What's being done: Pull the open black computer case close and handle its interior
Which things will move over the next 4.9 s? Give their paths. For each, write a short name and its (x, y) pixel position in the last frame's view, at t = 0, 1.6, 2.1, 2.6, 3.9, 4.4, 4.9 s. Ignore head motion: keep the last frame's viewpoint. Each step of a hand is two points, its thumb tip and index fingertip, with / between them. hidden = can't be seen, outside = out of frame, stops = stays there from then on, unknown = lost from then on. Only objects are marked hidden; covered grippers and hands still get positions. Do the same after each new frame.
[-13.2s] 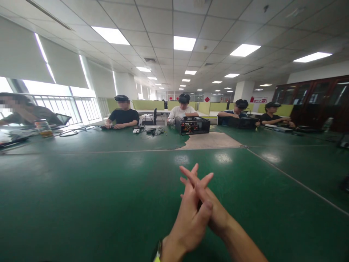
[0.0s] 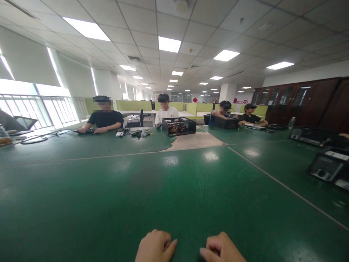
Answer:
open black computer case with teal fan: (332, 167) (226, 214) (202, 220) (202, 216) (258, 162) (227, 125) (227, 125)
left hand: (173, 239)/(166, 255) (205, 167)/(198, 174) (199, 198)/(197, 193) (198, 198)/(196, 191) unknown
right hand: (201, 251)/outside (216, 228)/(217, 227) (212, 201)/(208, 195) (213, 201)/(205, 194) (267, 177)/(256, 168) (208, 183)/(208, 185) (192, 244)/(204, 256)

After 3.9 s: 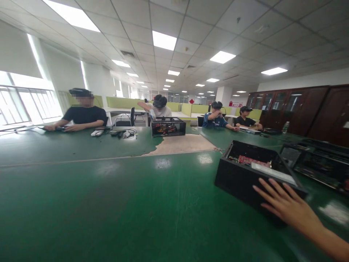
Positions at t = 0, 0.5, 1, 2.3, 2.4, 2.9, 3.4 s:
open black computer case with teal fan: (256, 178) (213, 125) stops
right hand: (266, 197)/(252, 184) (186, 209)/(186, 209) outside outside outside outside outside

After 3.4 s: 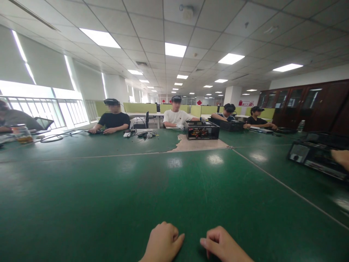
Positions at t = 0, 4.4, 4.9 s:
open black computer case with black fan: (320, 159) (253, 197) (220, 223)
left hand: (181, 235)/(174, 250) (169, 207)/(157, 221) (215, 184)/(208, 186)
right hand: (201, 241)/(209, 260) (288, 211)/(280, 202) unknown

